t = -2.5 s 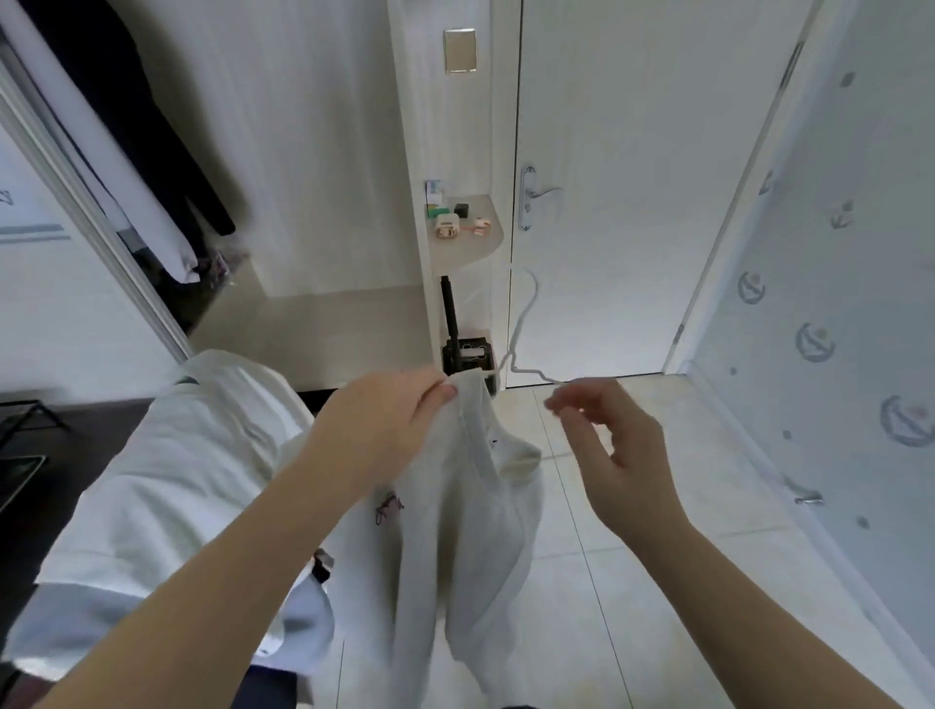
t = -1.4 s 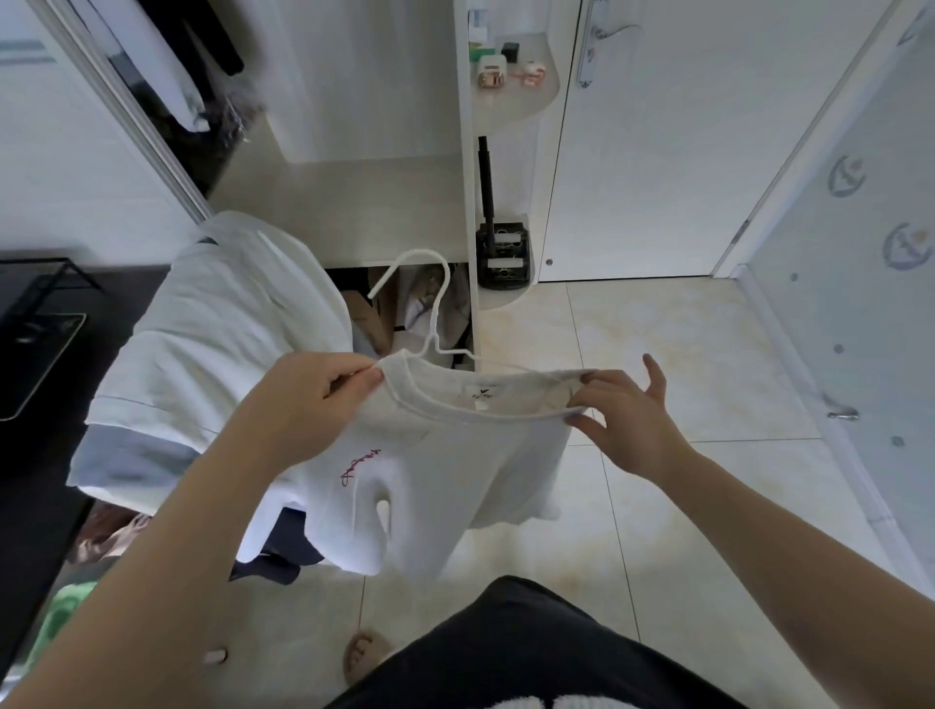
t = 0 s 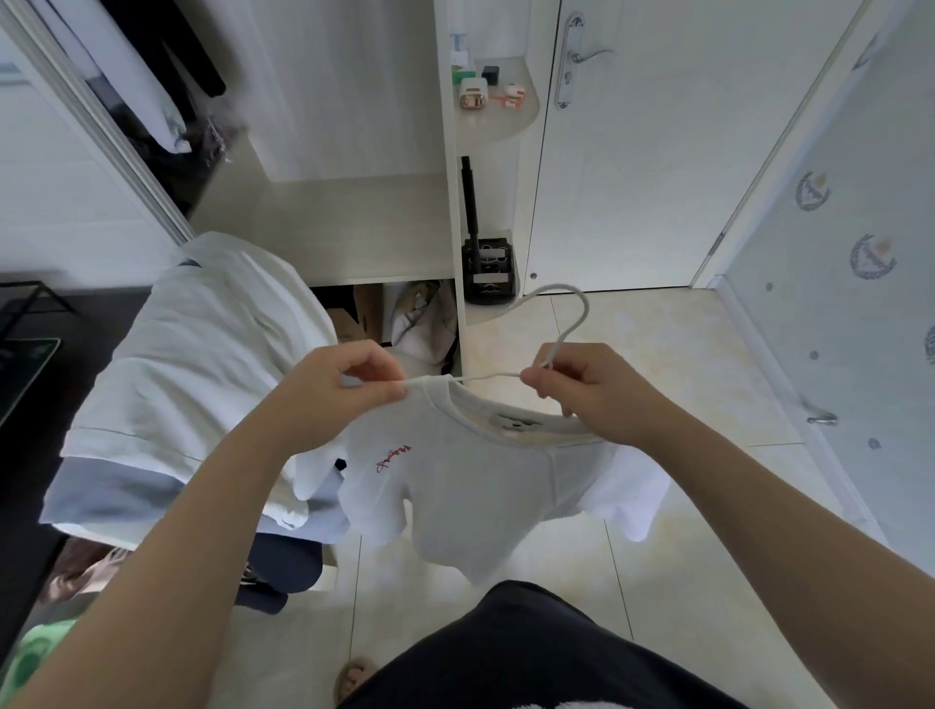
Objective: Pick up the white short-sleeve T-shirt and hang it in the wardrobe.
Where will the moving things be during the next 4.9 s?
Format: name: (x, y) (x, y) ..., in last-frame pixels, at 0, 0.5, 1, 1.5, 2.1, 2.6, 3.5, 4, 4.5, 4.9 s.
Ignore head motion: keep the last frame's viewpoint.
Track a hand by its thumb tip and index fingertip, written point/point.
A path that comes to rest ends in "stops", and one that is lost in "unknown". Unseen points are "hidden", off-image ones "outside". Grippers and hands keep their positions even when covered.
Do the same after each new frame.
white T-shirt with red lettering: (475, 475) (463, 479) (482, 486) (466, 447) (453, 454) (479, 448) (455, 269) outside outside outside
white wire hanger: (538, 374) (566, 388) (516, 377) (457, 316) (434, 299) (449, 300) outside outside outside outside
left hand: (404, 390)/(405, 380) (362, 386)/(372, 384) (368, 371)/(376, 350) (335, 336)/(346, 331) (323, 340)/(331, 334) (330, 342)/(340, 333) (308, 53)/(326, 55) outside outside outside
right hand: (523, 373)/(547, 400) (556, 389)/(591, 418) (506, 377)/(527, 412) (592, 408)/(601, 421) (600, 363)/(586, 394) (604, 351)/(621, 361) (500, 100)/(505, 113) outside outside outside

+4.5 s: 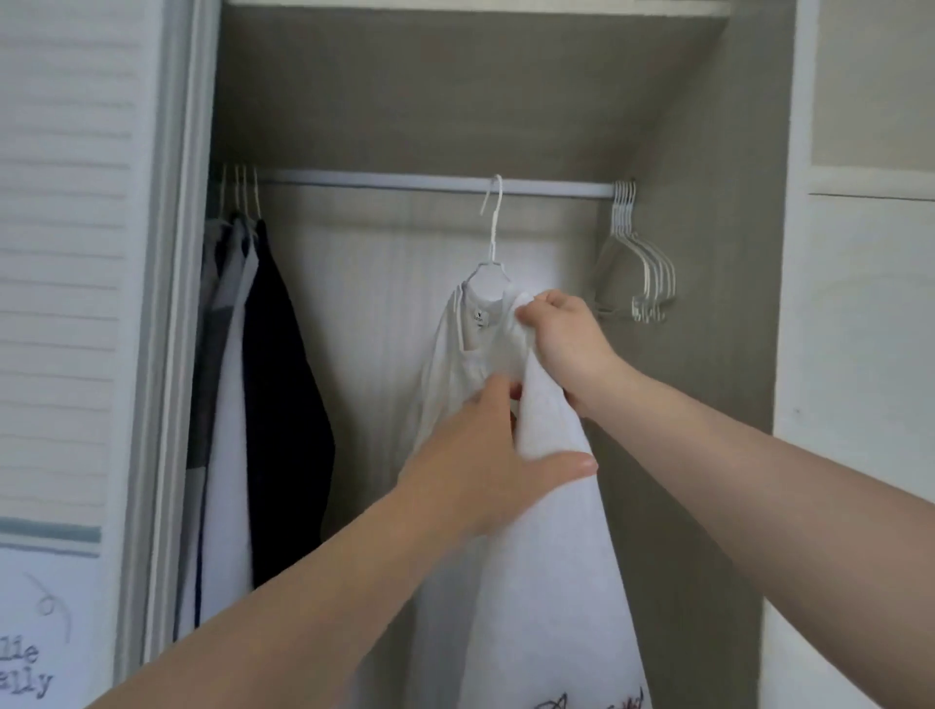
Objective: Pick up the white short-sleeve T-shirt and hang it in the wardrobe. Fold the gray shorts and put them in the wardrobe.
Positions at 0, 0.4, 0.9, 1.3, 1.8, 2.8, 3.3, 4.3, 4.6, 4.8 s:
white T-shirt with red lettering: (526, 548) (428, 402) (381, 368) (358, 378) (315, 376) (319, 370) hidden hidden hidden hidden
white wire hanger: (491, 266) (465, 190) (428, 225) (419, 229) (319, 230) (310, 225) hidden hidden hidden hidden
left hand: (595, 458)/(541, 401) (415, 326)/(424, 318) (370, 310)/(379, 304) (326, 327)/(335, 322) (260, 340)/(265, 336) (36, 457)/outside unknown
right hand: (521, 312)/(530, 321) (484, 222)/(491, 225) (437, 244)/(435, 246) (394, 260)/(402, 270) (308, 255)/(313, 263) (105, 326)/(114, 245) unknown

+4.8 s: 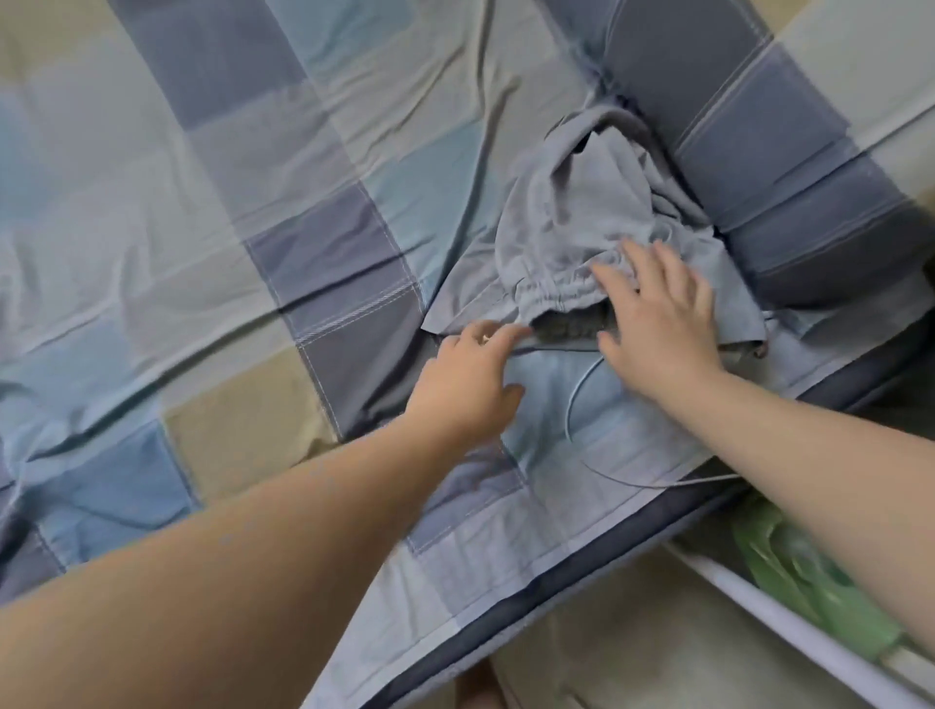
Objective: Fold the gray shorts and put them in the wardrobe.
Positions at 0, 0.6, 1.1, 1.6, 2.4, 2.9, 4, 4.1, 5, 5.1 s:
gray shorts: (584, 241) (544, 279) (228, 582) outside outside outside outside outside hidden hidden
left hand: (514, 386)/(524, 328) (501, 372)/(458, 305) unknown
right hand: (606, 339)/(601, 271) (574, 254)/(587, 261) unknown

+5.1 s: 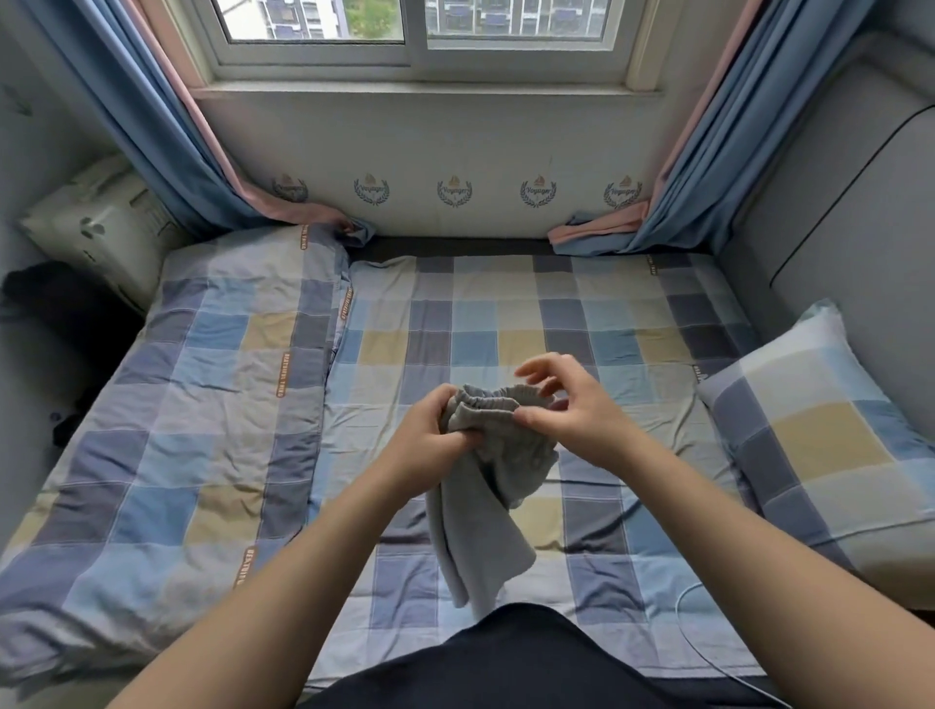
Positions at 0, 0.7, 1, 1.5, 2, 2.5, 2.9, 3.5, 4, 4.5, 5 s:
gray shorts: (485, 482) (483, 515) (516, 435) (519, 447) (507, 594) (512, 589) (504, 591) (499, 620) outside outside hidden
left hand: (478, 438)/(481, 411) (428, 445)/(440, 428) (431, 371)/(447, 350) (457, 474)/(472, 453) (455, 663)/(467, 642) (470, 547)/(451, 535) (484, 591)/(452, 592) (464, 601)/(459, 598) (491, 669)/(497, 647) outside unknown
right hand: (515, 415)/(513, 379) (552, 467)/(550, 469) (570, 372)/(558, 365) (589, 494)/(574, 473) (563, 675)/(549, 665) (538, 541)/(551, 534) (527, 572)/(536, 577) (534, 604)/(534, 612) outside unknown

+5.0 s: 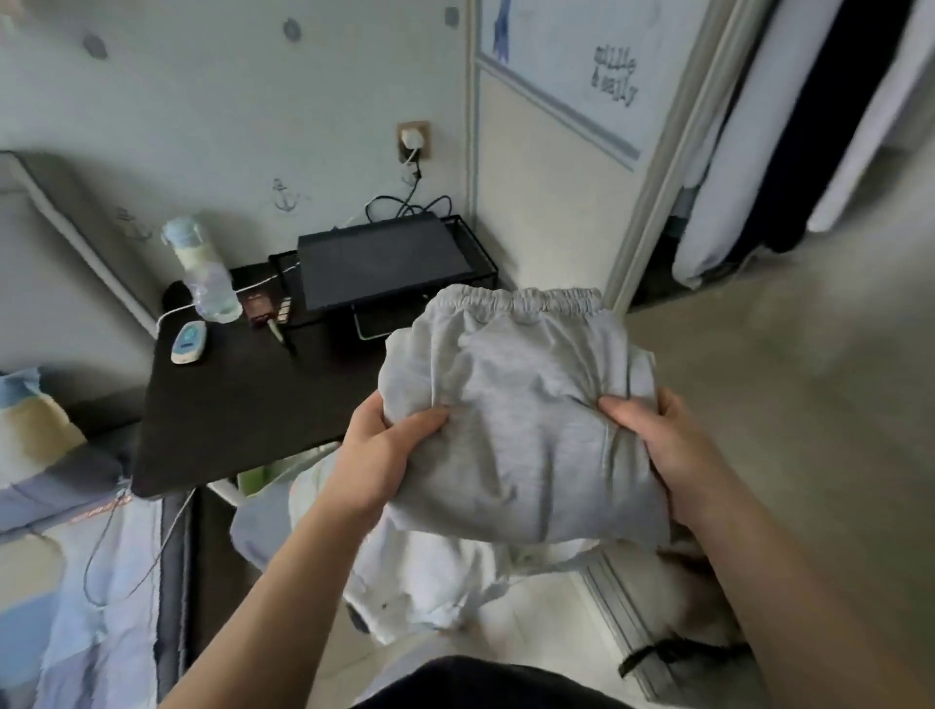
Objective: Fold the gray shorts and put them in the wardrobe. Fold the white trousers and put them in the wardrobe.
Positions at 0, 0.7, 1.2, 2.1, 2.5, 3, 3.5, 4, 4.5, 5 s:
gray shorts: (523, 421) (783, 418) (896, 466) (884, 502) stops
white trousers: (424, 577) (424, 577) (424, 577) (424, 577) (424, 577) (424, 577) (424, 577) (539, 482) (504, 474) (493, 498)
left hand: (442, 415)/(442, 397) (770, 369)/(758, 367) (869, 431)/(869, 421) (826, 504)/(836, 485) (801, 478)/(815, 456) (757, 466)/(757, 427) (586, 496)/(586, 457) (528, 409)/(506, 413) (474, 382)/(476, 365) (416, 405)/(439, 407)
right hand: (597, 402)/(597, 386) (859, 434)/(846, 435) outside (857, 542)/(891, 546) (832, 526)/(870, 515) (803, 518)/(828, 487) (629, 506)/(634, 460) (549, 389)/(582, 376) (534, 384)/(547, 380) (534, 335)/(531, 341)

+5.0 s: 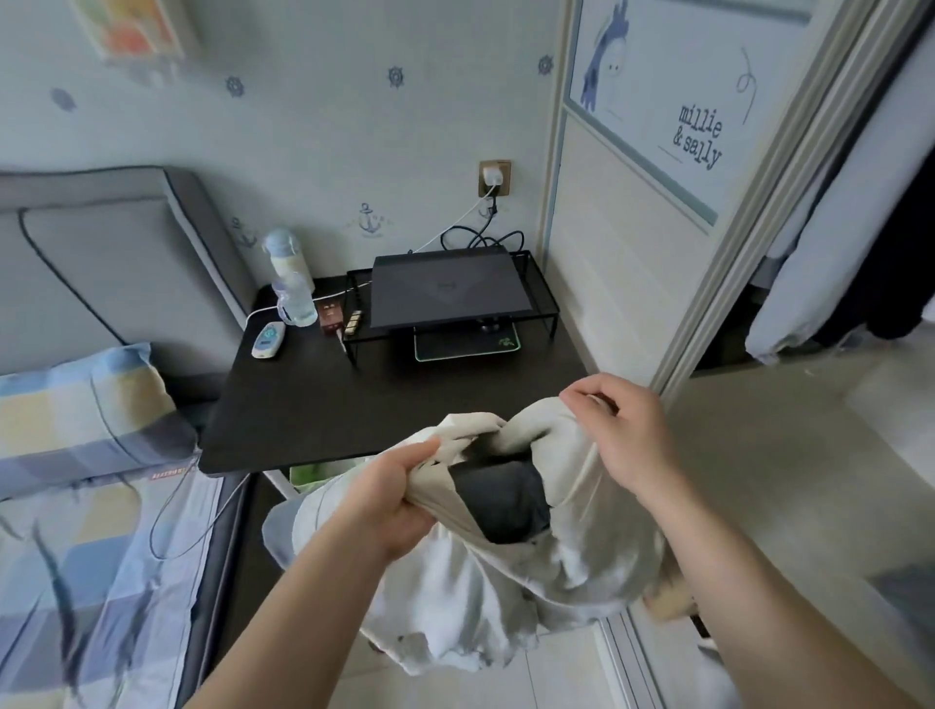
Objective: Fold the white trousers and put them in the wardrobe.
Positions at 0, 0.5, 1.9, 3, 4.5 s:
white trousers: (489, 563) outside outside outside outside
left hand: (439, 446)/(462, 451) outside outside outside outside
right hand: (567, 396)/(561, 403) outside outside outside outside

